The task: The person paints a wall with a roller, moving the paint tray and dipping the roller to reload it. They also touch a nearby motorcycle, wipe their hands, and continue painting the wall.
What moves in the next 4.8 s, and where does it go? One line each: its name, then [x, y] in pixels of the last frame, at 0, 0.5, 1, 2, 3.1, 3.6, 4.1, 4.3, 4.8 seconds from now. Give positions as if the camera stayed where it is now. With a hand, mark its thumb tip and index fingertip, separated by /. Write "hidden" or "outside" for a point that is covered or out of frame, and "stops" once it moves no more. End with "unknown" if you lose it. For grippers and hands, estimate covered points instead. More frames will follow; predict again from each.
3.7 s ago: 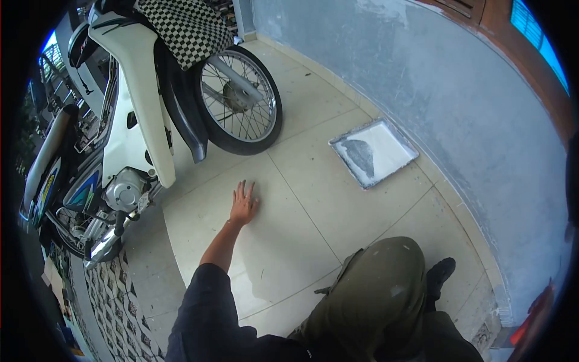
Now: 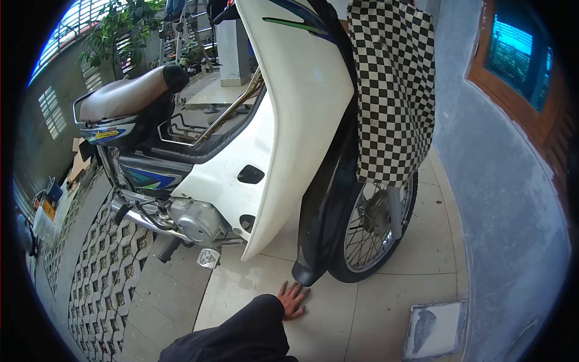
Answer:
paint roller with orange handle: hidden hidden hidden outside hidden [488, 338] [488, 295] [497, 291] [476, 359]

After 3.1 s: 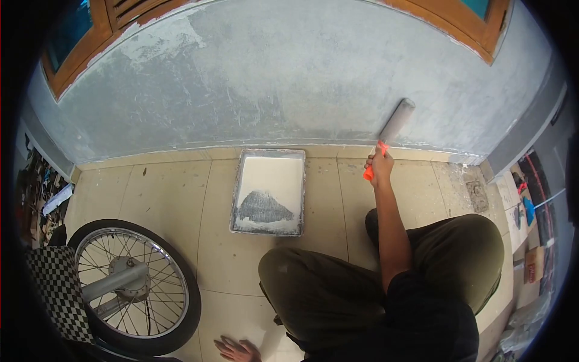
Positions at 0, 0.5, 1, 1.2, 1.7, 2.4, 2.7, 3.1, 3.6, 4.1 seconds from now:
paint roller with orange handle: [394, 127] [286, 124] [221, 133] [213, 125] [318, 131] [204, 113] [236, 108] [357, 102] [247, 102] [352, 95]
right hand: [374, 146]/[372, 146] [291, 160]/[291, 160] [235, 153]/[237, 157] [241, 146]/[249, 149] [366, 170]/[374, 164] [241, 133]/[255, 134] [278, 124]/[293, 124] [389, 138]/[393, 139] [286, 123]/[305, 128] [389, 124]/[406, 130]

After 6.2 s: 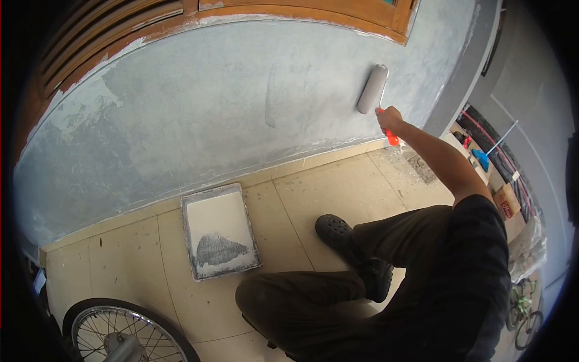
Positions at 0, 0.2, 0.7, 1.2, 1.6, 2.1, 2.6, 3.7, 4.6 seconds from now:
paint roller with orange handle: hidden hidden hidden [305, 100] [304, 106] [276, 112] [231, 124] [321, 115] [218, 181]

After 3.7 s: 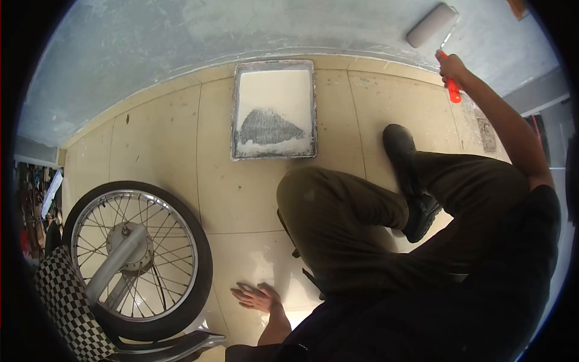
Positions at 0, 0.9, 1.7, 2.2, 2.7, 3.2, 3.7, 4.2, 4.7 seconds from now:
paint roller with orange handle: [432, 26] [300, 45] [474, 49] [416, 57] [454, 90] [174, 90] [368, 56] [378, 34] [238, 38]
left hand: [259, 284]/[238, 286] [256, 283]/[236, 285] [260, 283]/[238, 285] [287, 305]/[267, 304] [319, 308]/[304, 300] [305, 312]/[290, 306] [313, 172]/[300, 155] [381, 74]/[383, 81] [255, 68]/[262, 76]
right hand: [434, 50]/[440, 67] [298, 52]/[318, 62] [467, 63]/[471, 78] [437, 85]/[446, 95] [342, 89]/[357, 87] [272, 84]/[286, 89] [360, 108]/[362, 114] [370, 90]/[374, 77] [249, 92]/[246, 76]

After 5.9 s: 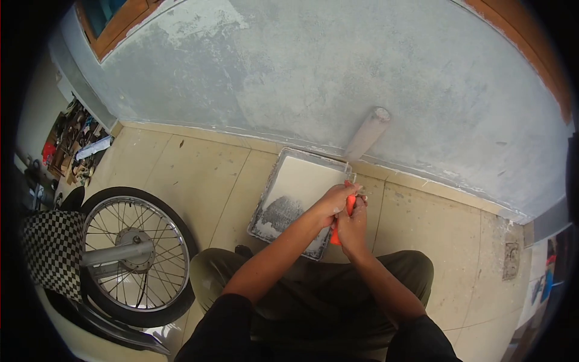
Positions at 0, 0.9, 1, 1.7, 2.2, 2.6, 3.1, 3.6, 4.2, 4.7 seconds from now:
paint roller with orange handle: [365, 139] [265, 140] [273, 135] [241, 123] [266, 124] [252, 121] [227, 119] [238, 119] [307, 201] [308, 211]
left hand: [359, 184]/[362, 196] [276, 172]/[274, 182] [285, 173]/[284, 184] [251, 144]/[248, 149] [276, 158]/[275, 162] [261, 153]/[258, 159] [244, 145]/[241, 150] [252, 148]/[250, 153] [279, 258]/[279, 254] [278, 259]/[276, 255]
right hand: [342, 201]/[349, 189] [330, 205]/[339, 184] [332, 204]/[343, 184] [358, 179]/[369, 168] [360, 176]/[368, 168] [354, 177]/[362, 170] [348, 182]/[356, 173] [349, 182]/[358, 175] [369, 170]/[377, 165] [374, 166]/[380, 162]

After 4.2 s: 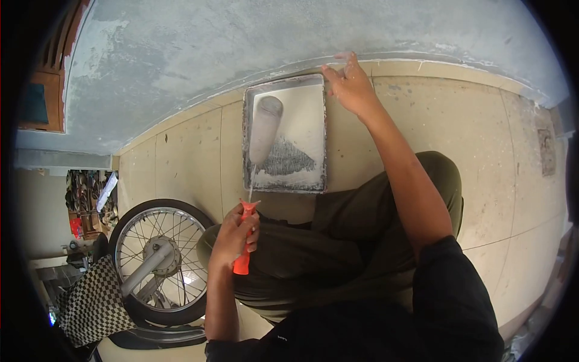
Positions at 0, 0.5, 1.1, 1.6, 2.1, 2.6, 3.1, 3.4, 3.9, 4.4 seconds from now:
paint roller with orange handle: [263, 138] [279, 146] [293, 130] [293, 103] [289, 102] [287, 100] [286, 100] stops
left hand: [255, 214]/[257, 208] [264, 212]/[263, 207] [273, 180]/[261, 178] [284, 145]/[270, 149] [284, 142]/[270, 143] [284, 137]/[270, 138] [285, 134]/[270, 135] [285, 137]/[271, 134] [285, 137]/[276, 142] [277, 143]/[269, 152]
right hand: [324, 70]/[337, 61] [325, 63]/[338, 56] [326, 59]/[339, 50] [325, 61]/[337, 54] [321, 62]/[335, 55] [319, 67]/[331, 59] [317, 67]/[332, 59] [315, 66]/[337, 56] [311, 73]/[326, 68] [320, 64]/[331, 56]

